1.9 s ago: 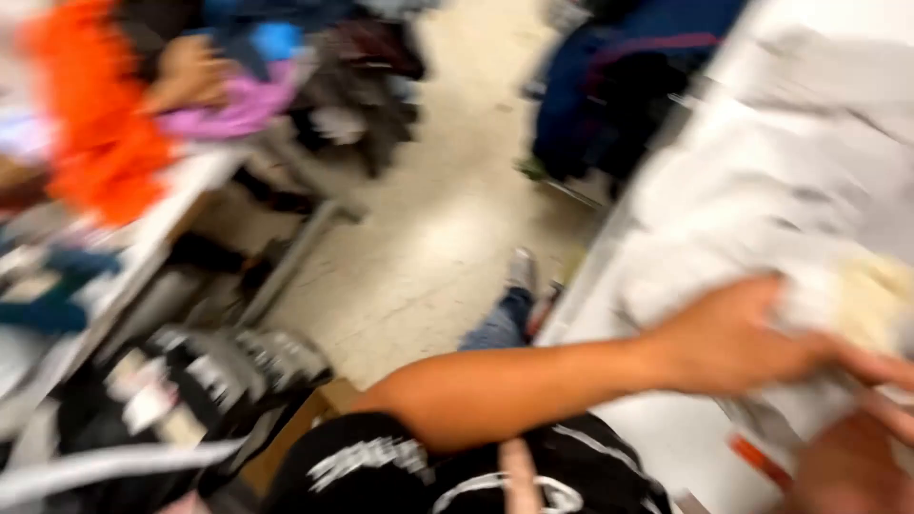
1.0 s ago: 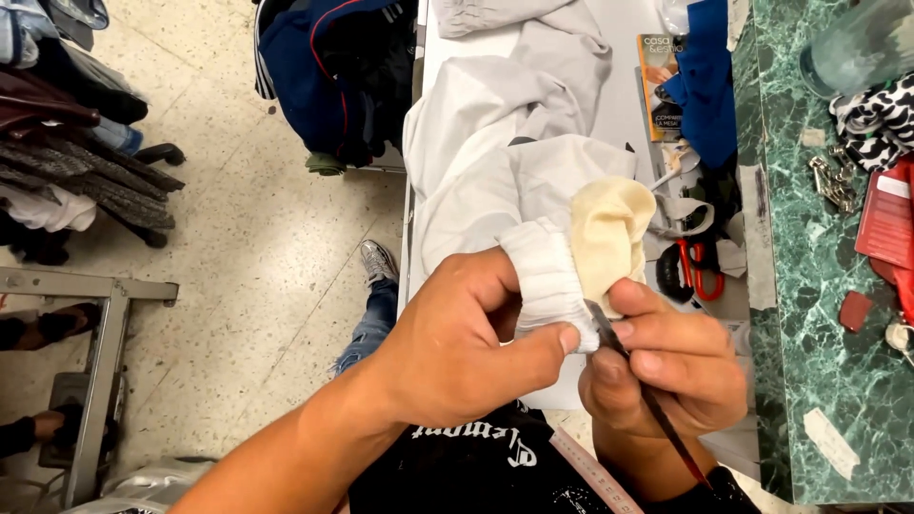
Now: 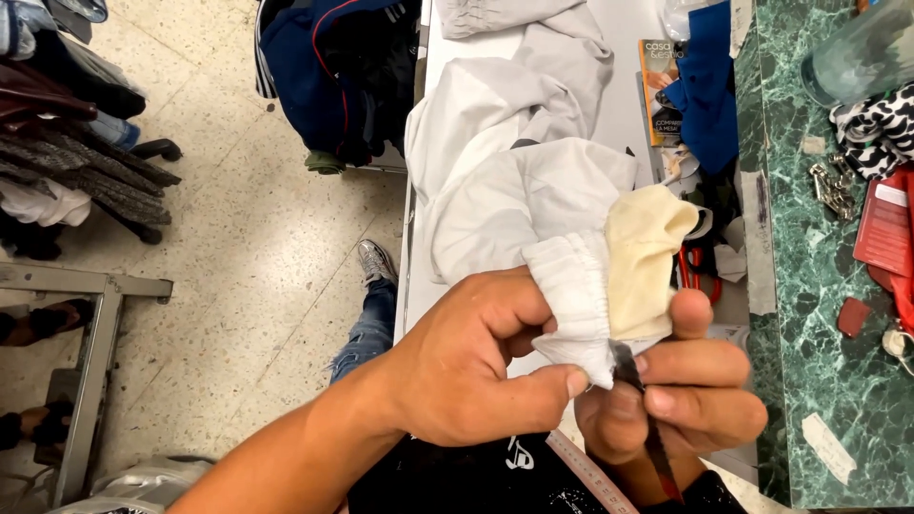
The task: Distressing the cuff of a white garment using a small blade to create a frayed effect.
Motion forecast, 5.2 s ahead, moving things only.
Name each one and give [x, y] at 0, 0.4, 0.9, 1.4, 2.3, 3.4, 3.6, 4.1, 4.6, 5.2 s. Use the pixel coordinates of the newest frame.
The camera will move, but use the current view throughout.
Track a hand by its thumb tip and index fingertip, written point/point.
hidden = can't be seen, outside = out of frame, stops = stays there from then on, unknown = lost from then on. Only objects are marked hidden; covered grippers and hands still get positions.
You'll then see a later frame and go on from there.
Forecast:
white garment with cream inner cuff: [528, 183] [523, 182] [518, 180] [529, 166] [531, 173] [517, 195] [517, 193] [508, 194] [516, 183] [521, 172]
thin metal blade with red end: [647, 421] [660, 430] [638, 425] [683, 359] [684, 435] [649, 462] [669, 459] [646, 460] [690, 371] [659, 355]
left hand: [573, 374]/[585, 354] [574, 382]/[588, 371] [563, 380]/[579, 369] [542, 325]/[554, 302] [528, 294]/[535, 300] [563, 407]/[581, 389] [566, 417]/[583, 394] [554, 449]/[565, 422] [563, 374]/[550, 362] [520, 294]/[538, 267]
right hand: [642, 398]/[665, 406] [653, 410]/[678, 415] [636, 405]/[658, 411] [589, 285]/[644, 303] [608, 386]/[631, 374] [635, 414]/[666, 428] [667, 443]/[693, 442] [632, 410]/[671, 442] [584, 296]/[637, 293] [564, 269]/[621, 298]

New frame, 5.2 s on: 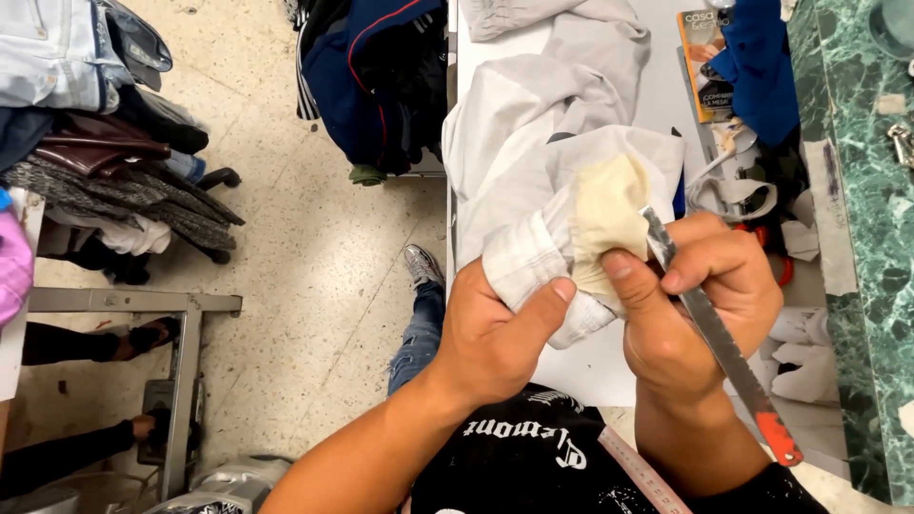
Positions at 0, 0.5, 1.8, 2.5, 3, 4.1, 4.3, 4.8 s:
white garment with cream inner cuff: [560, 164] [568, 142] [543, 134] [539, 120] [571, 146] [545, 179] [536, 178] [530, 183]
thin metal blade with red end: [718, 337] [656, 380] [631, 359] [637, 345] [742, 294] [623, 322] [628, 312] [642, 351]
left hand: [567, 283]/[584, 256] [571, 278]/[595, 246] [555, 286]/[565, 282] [556, 258]/[549, 275] [567, 311]/[573, 244] [522, 293]/[506, 310] [504, 288]/[498, 304] [519, 288]/[494, 308]
right hand: [611, 256]/[673, 282] [625, 346]/[611, 318] [599, 333]/[631, 329] [592, 297]/[609, 288] [680, 243]/[711, 211] [552, 279]/[569, 283] [559, 278]/[570, 273] [784, 327]/[763, 361]

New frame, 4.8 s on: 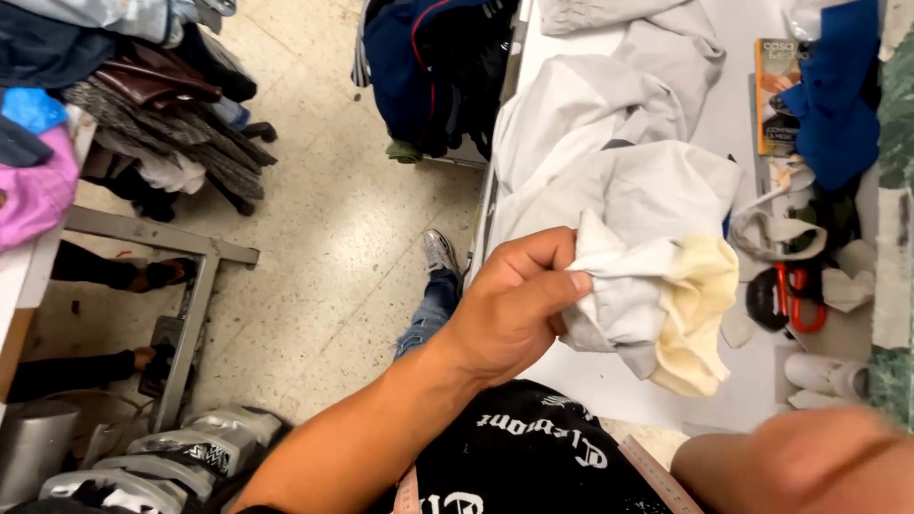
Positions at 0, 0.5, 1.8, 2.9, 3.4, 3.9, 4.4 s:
white garment with cream inner cuff: [617, 178] [633, 181] [636, 171] [634, 182] [645, 178] [674, 176] [664, 178]
thin metal blade with red end: [700, 363] [727, 420] [734, 334] [734, 435] [743, 443] [774, 447] [757, 448]
left hand: [586, 281]/[554, 296] [634, 324]/[603, 325] [608, 285]/[565, 302] [644, 344]/[610, 355] [654, 342]/[615, 355] [667, 351]/[621, 356] [671, 350]/[623, 357]
right hand: [832, 369]/[807, 397] [687, 368]/[750, 364] [636, 272]/[696, 278] [669, 379]/[715, 384] [669, 376]/[708, 383] [725, 406]/[777, 405] [688, 387]/[724, 391]

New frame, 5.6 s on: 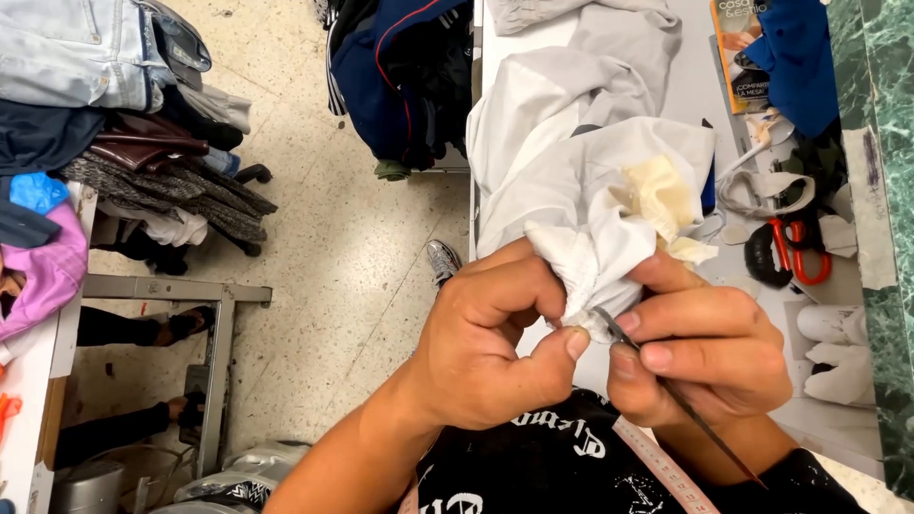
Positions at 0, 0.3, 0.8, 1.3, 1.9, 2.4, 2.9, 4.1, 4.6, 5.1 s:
white garment with cream inner cuff: [586, 160] [583, 158] [599, 148] [603, 150] [605, 157] [603, 159] [604, 154] [609, 149] [603, 152] [599, 154]
thin metal blade with red end: [676, 395] [675, 404] [693, 328] [665, 320] [664, 445] [683, 389] [685, 377] [737, 394] [696, 313] [648, 301]
left hand: [586, 337]/[550, 334] [585, 339]/[552, 336] [554, 289]/[531, 296] [531, 283]/[534, 298] [547, 290]/[550, 285] [573, 313]/[571, 330] [577, 314]/[552, 336] [566, 299]/[537, 316] [562, 299]/[526, 315] [534, 292]/[497, 311]
right hand: [627, 363]/[662, 357] [631, 364]/[650, 358] [568, 279]/[605, 259] [566, 266]/[608, 274] [620, 440]/[586, 415] [618, 350]/[658, 342] [618, 340]/[648, 333] [701, 361]/[719, 345] [620, 298]/[642, 259] [548, 277]/[592, 270]

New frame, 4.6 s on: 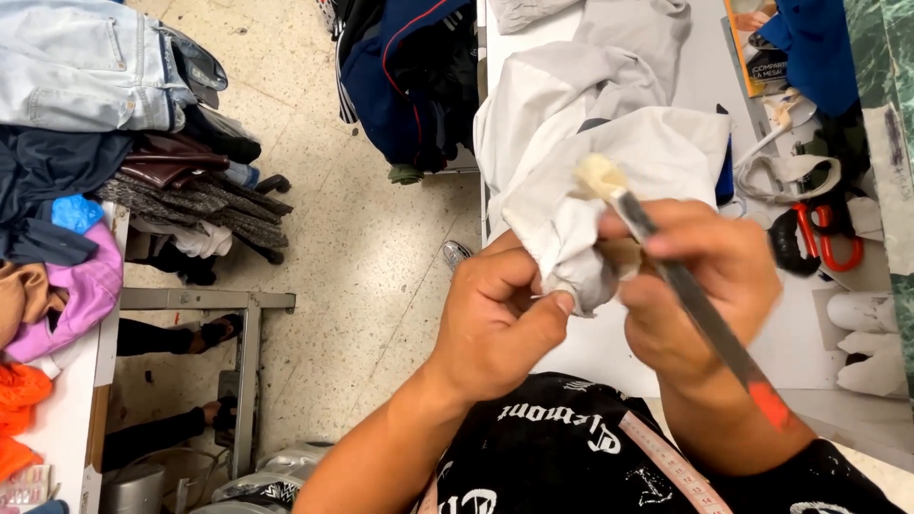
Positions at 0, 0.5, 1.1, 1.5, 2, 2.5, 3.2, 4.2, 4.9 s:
thin metal blade with red end: [697, 307] [653, 296] [710, 395] [653, 404] [672, 401] [658, 384] [685, 396] [643, 323] [614, 334]
left hand: [564, 298]/[530, 315] [540, 291]/[503, 311] [540, 296]/[506, 318] [546, 303]/[514, 332] [566, 328]/[524, 346] [569, 323]/[524, 342] [571, 336]/[533, 353] [535, 294]/[510, 317] [528, 287]/[522, 310]
right hand: [620, 295]/[641, 254] [552, 276]/[595, 267] [601, 358]/[628, 345] [599, 356]/[622, 340] [607, 357]/[643, 351] [603, 342]/[630, 345] [631, 365]/[662, 354] [549, 297]/[588, 268] [552, 292]/[587, 303]

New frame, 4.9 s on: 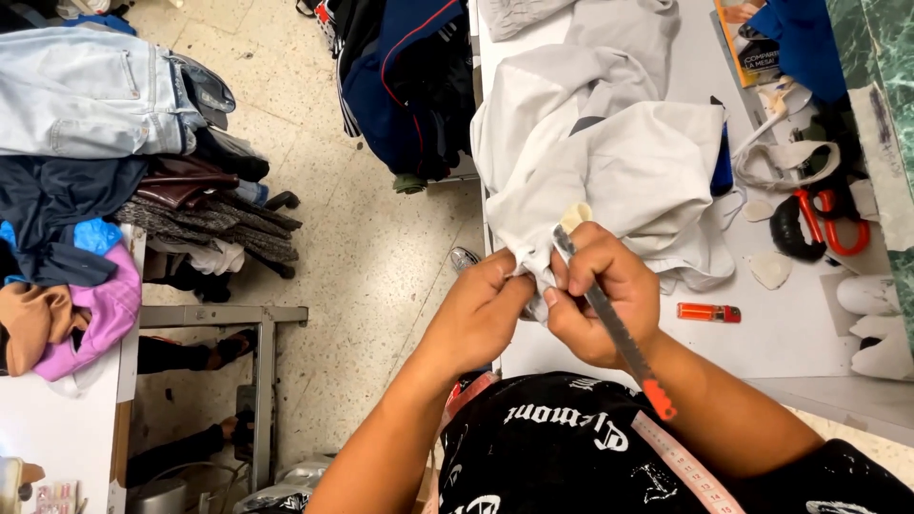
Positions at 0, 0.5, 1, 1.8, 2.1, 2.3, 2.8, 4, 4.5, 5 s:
white garment with cream inner cuff: [594, 146] [590, 144] [586, 143] [571, 150] [570, 149] [570, 148] [570, 150] [580, 146] stops
thin metal blade with red end: [611, 321] [617, 293] [628, 298] [654, 369] [650, 362] [654, 372] [661, 363] [672, 307] [628, 305] [620, 317]
left hand: [526, 281]/[522, 303] [518, 281]/[524, 294] [532, 294]/[510, 312] [554, 303]/[521, 320] [555, 304]/[524, 321] [554, 306]/[524, 322] [556, 310]/[529, 323] [529, 295]/[508, 305] [527, 274]/[534, 312] [494, 273]/[499, 305]
right hand: [549, 284]/[583, 292] [559, 258]/[590, 267] [571, 259]/[586, 272] [593, 329]/[628, 323] [595, 321]/[628, 319] [599, 326]/[630, 328] [608, 328]/[645, 322] [611, 288]/[623, 246] [553, 254]/[594, 265] [547, 266]/[592, 280]

